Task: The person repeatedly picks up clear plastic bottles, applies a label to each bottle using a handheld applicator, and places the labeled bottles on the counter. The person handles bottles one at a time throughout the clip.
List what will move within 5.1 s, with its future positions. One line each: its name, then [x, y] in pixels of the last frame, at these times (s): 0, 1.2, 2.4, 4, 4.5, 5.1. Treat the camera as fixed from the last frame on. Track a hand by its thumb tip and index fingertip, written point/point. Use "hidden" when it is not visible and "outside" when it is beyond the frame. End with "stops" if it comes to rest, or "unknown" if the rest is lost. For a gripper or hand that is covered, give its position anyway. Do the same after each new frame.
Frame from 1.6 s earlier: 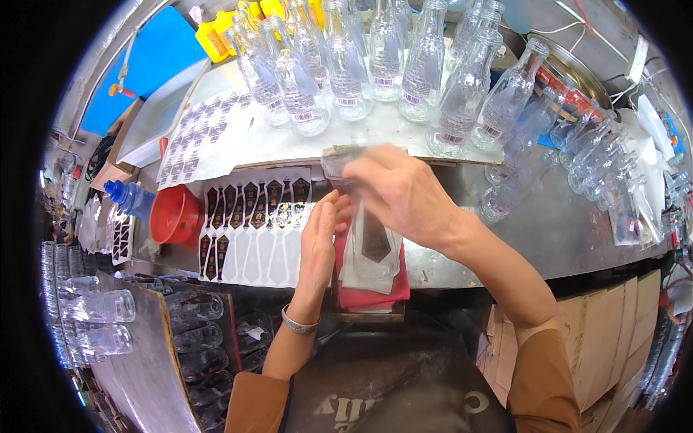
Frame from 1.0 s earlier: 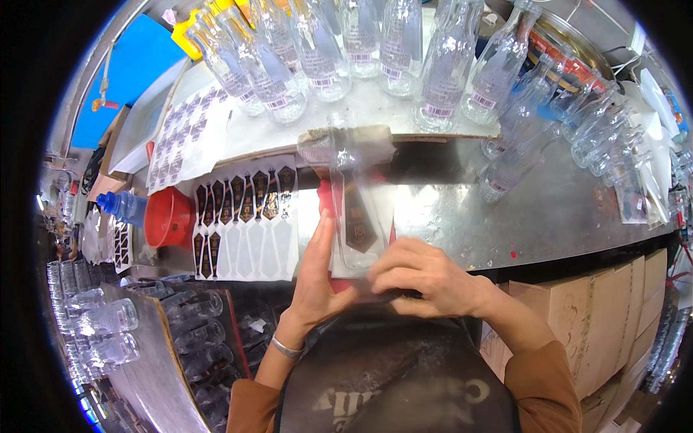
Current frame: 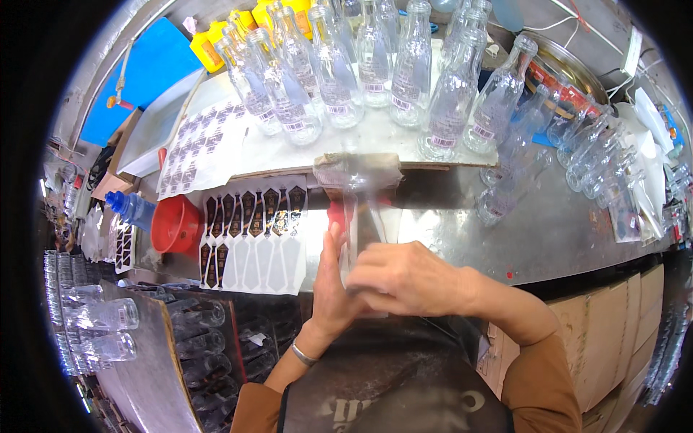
black squeegee card: hidden [439, 286] hidden [424, 235] [369, 188] [347, 215]
left hand: [376, 282]/[327, 229] [216, 185]/[185, 179] [375, 281]/[382, 258] [362, 242]/[358, 207] [365, 248]/[346, 200] [382, 282]/[317, 226]
right hand: [363, 279]/[358, 266] [425, 259]/[426, 244] [383, 286]/[389, 238] [431, 206]/[417, 211] [395, 196]/[385, 173] [359, 216]/[361, 210]

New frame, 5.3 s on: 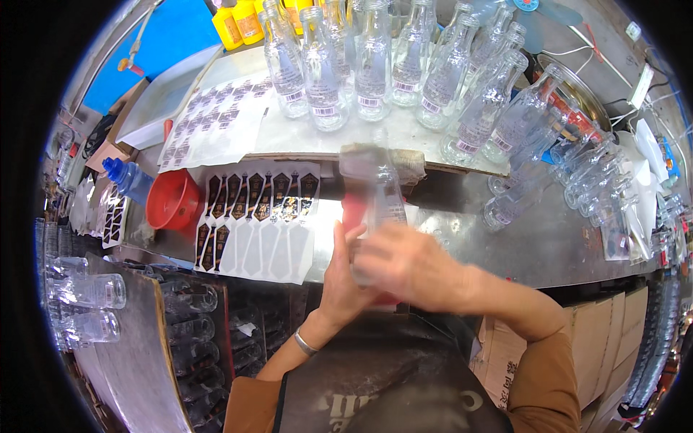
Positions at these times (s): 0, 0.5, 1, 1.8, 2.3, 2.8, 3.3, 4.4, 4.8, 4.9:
clear bottle: [384, 214] [384, 217] [379, 219] [389, 217] [425, 252] [562, 220] [545, 175] [548, 166] stops
clear bottle: hidden hidden hidden hidden [586, 181] [586, 181] [586, 181] [405, 234] [375, 225] [375, 226]
black squeegee card: [364, 271] [399, 183] [406, 284] [399, 186] [500, 211] [561, 231] [547, 191] hidden hidden hidden
clear barcode label: [392, 211] [385, 226] [375, 228] [390, 227] hidden hidden hidden hidden hidden hidden
left hand: [388, 279]/[332, 218] [375, 281]/[336, 217] [363, 281]/[346, 226] [339, 228]/[331, 197] [407, 267]/[398, 209] [425, 279]/[431, 221] [440, 265]/[431, 216] [399, 257]/[379, 198] [371, 275]/[349, 215] [375, 286]/[352, 224]
right hand: [376, 262]/[378, 253] [401, 212]/[402, 201] [413, 284]/[410, 268] [402, 216]/[405, 209] [457, 241]/[457, 205] [565, 195]/[570, 192] [550, 151]/[556, 149] [461, 174]/[457, 162] [392, 265]/[402, 231] [392, 268]/[401, 235]

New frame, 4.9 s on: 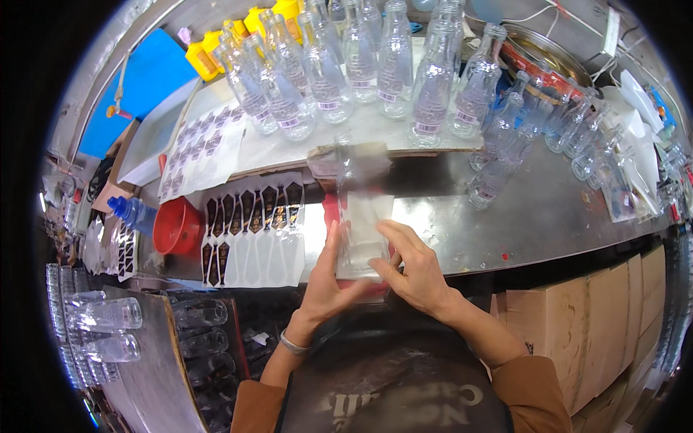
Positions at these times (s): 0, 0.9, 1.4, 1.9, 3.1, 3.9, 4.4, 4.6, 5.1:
black and gold tie-shaped label: [293, 195] [285, 216] [290, 256] [299, 212] [364, 227] stops
left hand: [366, 277]/[336, 220] [306, 246]/[282, 218] [295, 291]/[288, 268] [300, 231]/[306, 226] [362, 222]/[355, 180] [354, 238]/[339, 202] stops
right hand: [377, 256]/[383, 223] [402, 245]/[403, 219] [406, 251]/[405, 225] [378, 274]/[387, 221] [371, 235]/[378, 198] [375, 238]/[377, 217] stops

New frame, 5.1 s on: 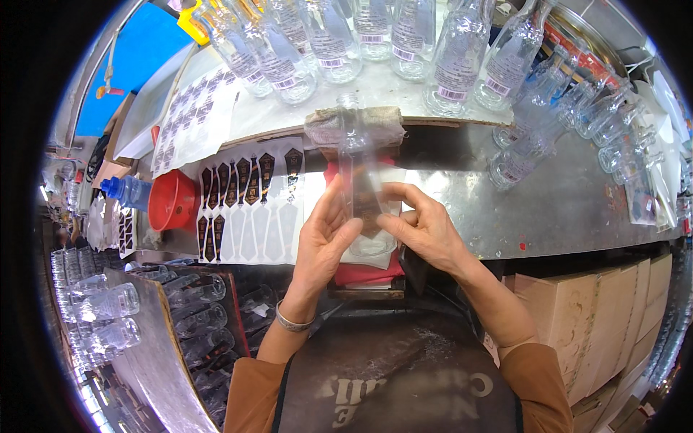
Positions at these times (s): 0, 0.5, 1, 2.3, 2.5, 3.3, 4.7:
black squeegee card: [414, 267] [419, 257] [368, 132] [405, 195] [405, 196] [358, 150] [367, 128]
left hand: [357, 220]/[340, 176] [356, 220]/[341, 177] [364, 223]/[340, 178] [342, 141]/[365, 160] [344, 142]/[370, 155] [300, 166]/[328, 157] [373, 253]/[322, 194]
right hand: [383, 220]/[383, 190] [396, 199]/[390, 187] [386, 134]/[378, 109] [365, 140]/[373, 167] [358, 141]/[372, 171] [380, 141]/[370, 118] [370, 139]/[360, 115]

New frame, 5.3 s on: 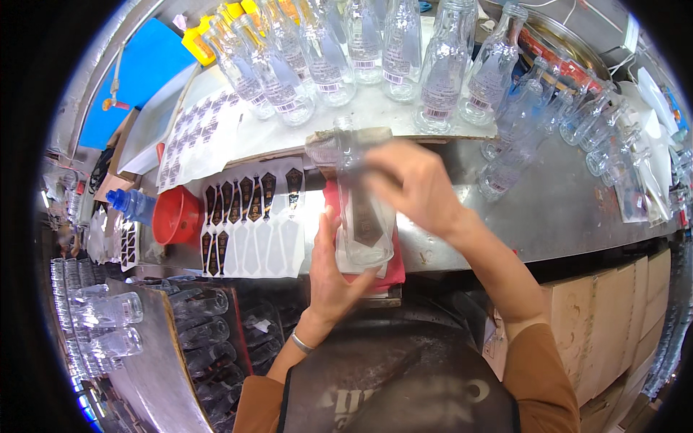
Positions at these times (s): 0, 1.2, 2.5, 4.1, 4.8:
clear bottle: [361, 208] [372, 199] [361, 202] stops
black squeegee card: [357, 175] hidden hidden [368, 156] [343, 260]
clear barcode label: hidden [218, 133] [360, 210] [366, 212] [365, 203]
left hand: [375, 265]/[322, 211] [238, 144]/[218, 136] [362, 231]/[361, 190] [365, 237]/[337, 180] [377, 261]/[309, 210]
right hand: [373, 201]/[369, 185] [408, 243]/[413, 224] [384, 262]/[389, 212] [375, 155]/[374, 133] [351, 235]/[355, 226]

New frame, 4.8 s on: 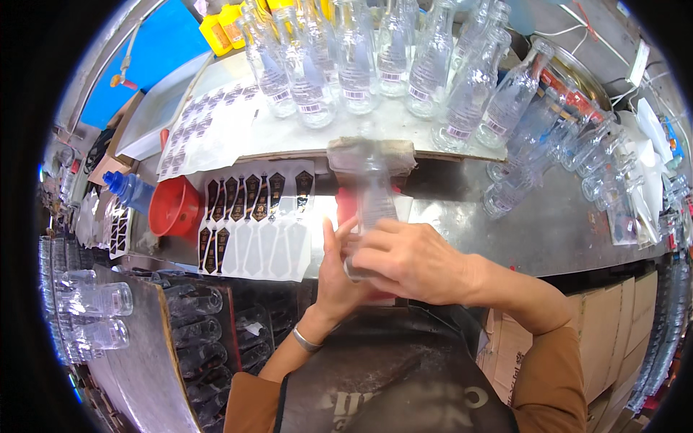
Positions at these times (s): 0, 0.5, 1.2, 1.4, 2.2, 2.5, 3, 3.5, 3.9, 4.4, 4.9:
clear bottle: [376, 211] [366, 211] [373, 214] [370, 214] [556, 200] [540, 189] [536, 184] stops
clear bottle: hidden hidden hidden hidden [600, 150] [600, 150] [584, 151] [576, 161] [573, 159] [578, 243] [375, 210]
clear bottle: hidden hidden hidden hidden [583, 128] [583, 128] [583, 128] [583, 128] [571, 135] [602, 279] [535, 247]
black squeegee card: [357, 266] [394, 182] [417, 212] [424, 221] [558, 215] [544, 200] hidden hidden hidden [613, 279] [559, 271]
clear barcode label: [378, 212] [362, 222] [374, 222] [371, 227] hidden hidden hidden hidden hidden hidden hidden
left hand: [384, 270]/[322, 215] [364, 274]/[335, 215] [331, 208]/[332, 185] [355, 195]/[347, 175] [420, 264]/[426, 207] [432, 253]/[442, 204] [436, 247]/[449, 207] [435, 252]/[446, 216] [434, 253]/[443, 219] [464, 284]/[477, 232] [377, 223]/[365, 186]
right hand: [367, 242]/[372, 234] [409, 204]/[408, 189] [382, 291]/[377, 285] [433, 205]/[416, 193] [561, 180]/[570, 177] [542, 163]/[551, 159] [592, 123]/[599, 119] [592, 118]/[598, 115] [580, 115]/[582, 113] [611, 227]/[611, 220] [551, 221]/[555, 211]

